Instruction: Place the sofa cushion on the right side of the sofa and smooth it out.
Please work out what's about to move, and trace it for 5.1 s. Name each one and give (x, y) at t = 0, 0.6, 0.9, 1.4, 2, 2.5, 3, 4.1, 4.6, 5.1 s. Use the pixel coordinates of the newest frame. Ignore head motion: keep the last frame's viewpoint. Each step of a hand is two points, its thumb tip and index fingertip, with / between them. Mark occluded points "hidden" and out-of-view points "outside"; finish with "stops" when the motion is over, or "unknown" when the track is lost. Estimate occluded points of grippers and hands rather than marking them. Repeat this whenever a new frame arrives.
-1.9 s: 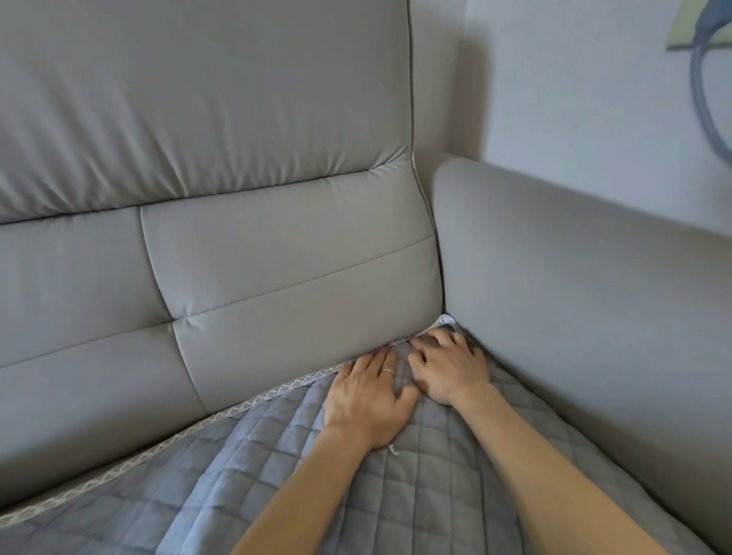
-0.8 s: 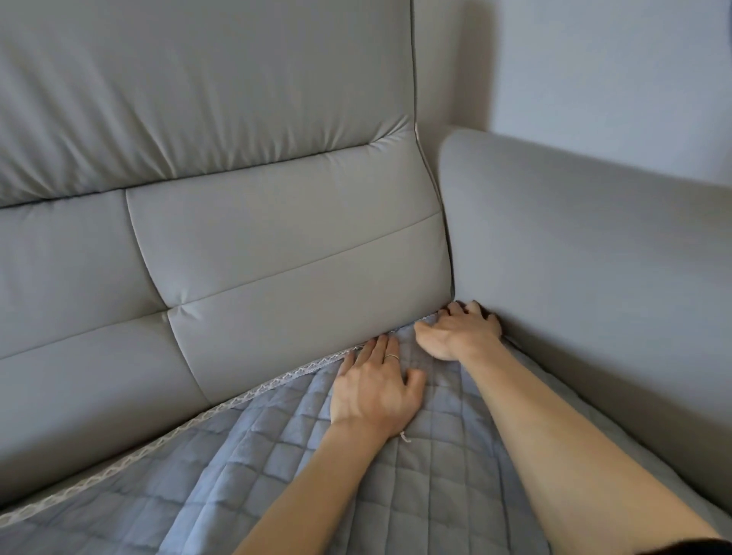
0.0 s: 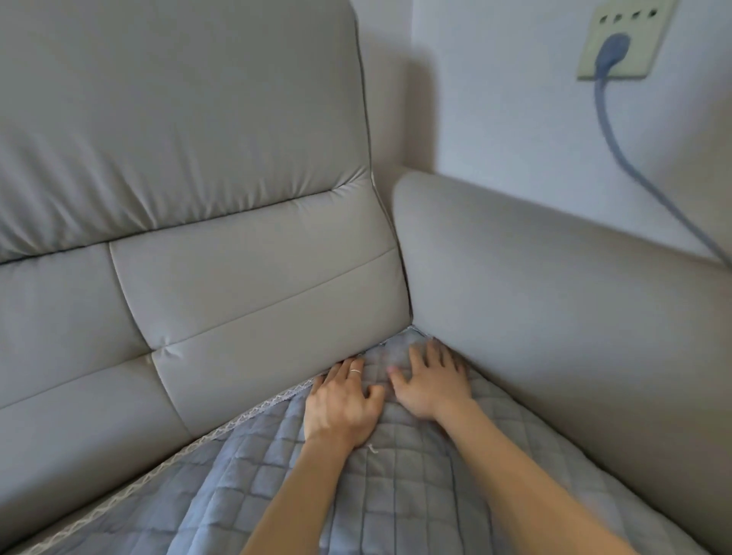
gray quilted sofa cover with lace trim: (389, 481) outside outside outside outside outside outside outside outside outside
left hand: (373, 380)/(363, 360) (496, 398)/(479, 363) outside/(686, 471) outside outside outside outside (263, 516)/(225, 473) (206, 496)/(172, 464) (179, 502)/(179, 495)
right hand: (392, 363)/(414, 339) outside/(675, 553) outside outside outside outside outside (300, 457)/(305, 420) (264, 453)/(272, 405) (264, 456)/(281, 423)

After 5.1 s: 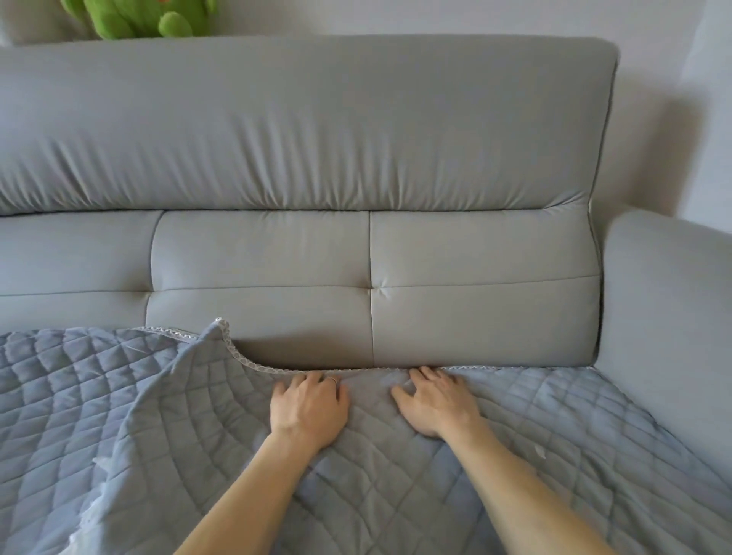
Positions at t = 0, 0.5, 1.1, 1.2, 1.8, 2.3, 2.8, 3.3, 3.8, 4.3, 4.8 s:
gray quilted sofa cover with lace trim: (366, 463) (301, 437) (290, 446) (286, 446) (273, 460) (257, 462) (298, 427) (325, 465) (323, 449) (322, 450) (317, 431)
left hand: (338, 381)/(334, 383) (239, 359)/(234, 353) (298, 375)/(282, 354) (296, 367)/(286, 345) (279, 364)/(280, 346) (255, 389)/(257, 383) (416, 369)/(410, 351) (440, 404)/(432, 379) (423, 381)/(417, 358) (414, 393)/(406, 370) (436, 386)/(428, 359)
right hand: (396, 385)/(409, 375) (396, 365)/(402, 367) (330, 361)/(336, 348) (303, 364)/(311, 347) (297, 370)/(308, 349) (288, 404)/(288, 386) (444, 362)/(444, 349) (458, 388)/(462, 391) (441, 370)/(431, 361) (456, 381)/(458, 381) (461, 380)/(476, 355)

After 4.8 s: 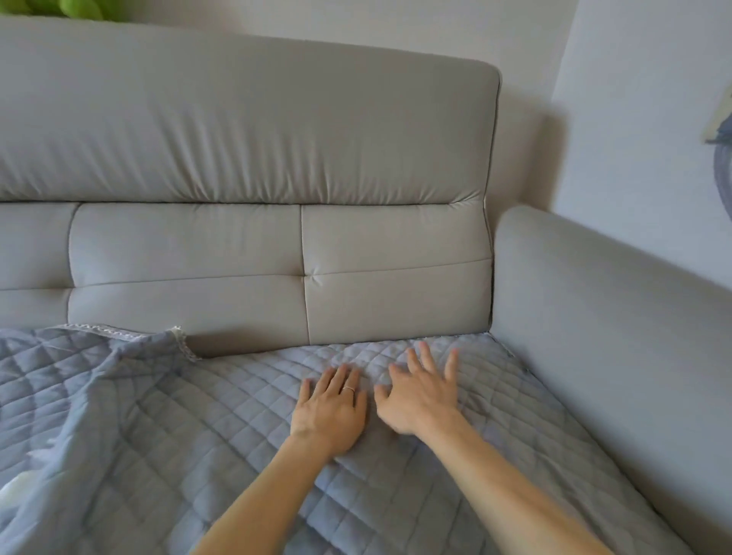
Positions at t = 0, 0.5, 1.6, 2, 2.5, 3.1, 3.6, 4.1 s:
gray quilted sofa cover with lace trim: (252, 452) outside outside outside outside outside outside outside
left hand: (362, 389)/(355, 366) (128, 551)/(138, 482) outside outside unknown
right hand: (382, 380)/(395, 356) (267, 552)/(283, 481) outside outside unknown

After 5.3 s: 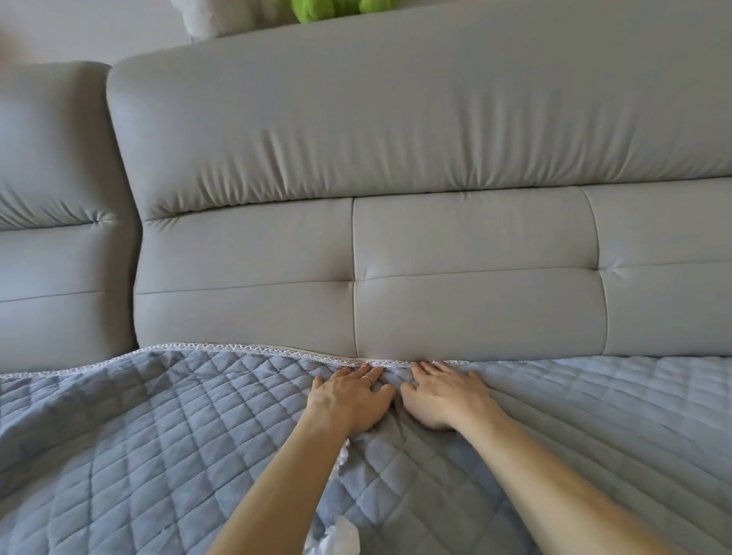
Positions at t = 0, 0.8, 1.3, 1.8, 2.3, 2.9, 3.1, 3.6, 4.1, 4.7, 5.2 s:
gray quilted sofa cover with lace trim: (377, 458) (384, 463) (405, 468) (328, 458) (307, 450) (295, 474) (300, 467) (250, 539) outside outside outside
left hand: (387, 383)/(382, 362) (379, 384)/(386, 379) (397, 387)/(401, 370) (286, 390)/(288, 358) (287, 373)/(294, 364) (277, 391)/(280, 375) (284, 413)/(280, 388) (273, 512)/(262, 450) outside/(262, 533) outside unknown
right hand: (408, 377)/(416, 361) (393, 381)/(387, 381) (445, 381)/(450, 381) (341, 385)/(341, 375) (303, 379)/(313, 364) (299, 392)/(325, 376) (305, 404)/(330, 384) (283, 488)/(307, 431) outside/(313, 515) outside outside

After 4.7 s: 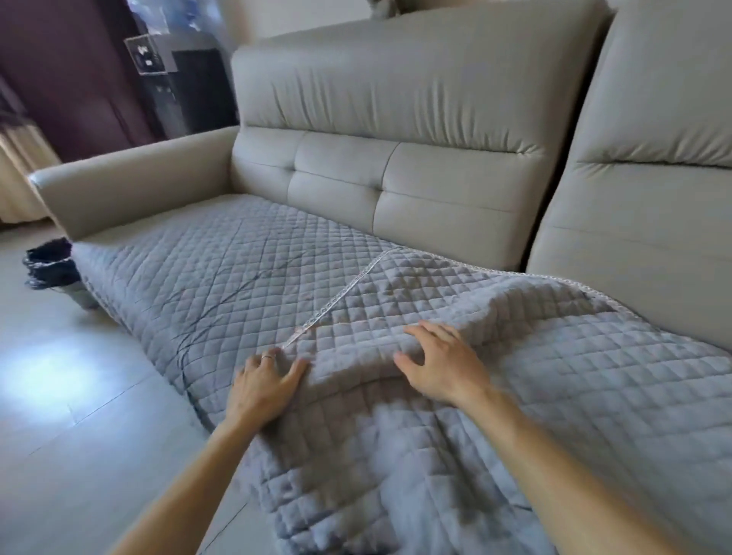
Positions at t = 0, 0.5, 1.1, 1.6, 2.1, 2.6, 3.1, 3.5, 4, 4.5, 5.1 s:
gray quilted sofa cover with lace trim: (492, 406) (372, 424) (336, 440) (317, 430) (409, 384) (414, 306) (410, 323) (410, 306) (410, 319) (402, 322) (399, 318)
left hand: (307, 356)/(280, 349) (219, 449)/(246, 431) (176, 414)/(209, 432) (128, 435)/(127, 418) (306, 308)/(291, 301) (298, 258)/(294, 260) (341, 253)/(339, 261) (338, 246)/(344, 240) (374, 261)/(374, 248) (371, 256)/(367, 262) (366, 248)/(360, 248)
right hand: (397, 351)/(405, 327) (215, 378)/(258, 390) (254, 317)/(260, 327) (248, 359)/(248, 362) (360, 328)/(377, 320) (322, 283)/(338, 261) (369, 269)/(374, 266) (378, 271)/(387, 265) (382, 277)/(392, 275) (379, 265)/(393, 269) (378, 262)/(383, 252)

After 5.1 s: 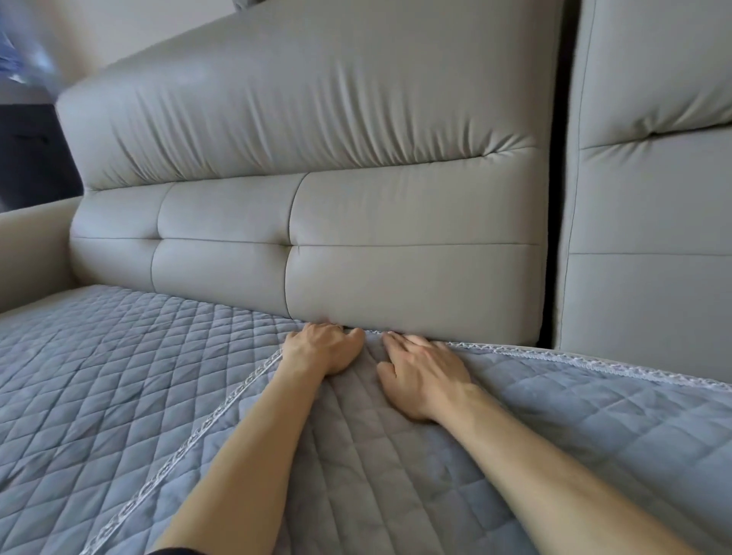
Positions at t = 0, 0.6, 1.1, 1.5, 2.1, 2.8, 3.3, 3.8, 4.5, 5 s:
gray quilted sofa cover with lace trim: (435, 458) (490, 484) (541, 488) (570, 508) (663, 541) (695, 551) outside outside outside outside
left hand: (353, 327)/(342, 326) (416, 373)/(419, 353) (505, 376)/(496, 360) (492, 394)/(460, 361) (555, 398)/(537, 367) (601, 401)/(574, 366) (639, 514)/(608, 453) outside unknown
right hand: (382, 355)/(384, 332) (460, 402)/(466, 364) (530, 385)/(521, 376) (591, 425)/(579, 416) (700, 434)/(684, 409) (731, 414)/(706, 391) outside outside/(393, 508) unknown

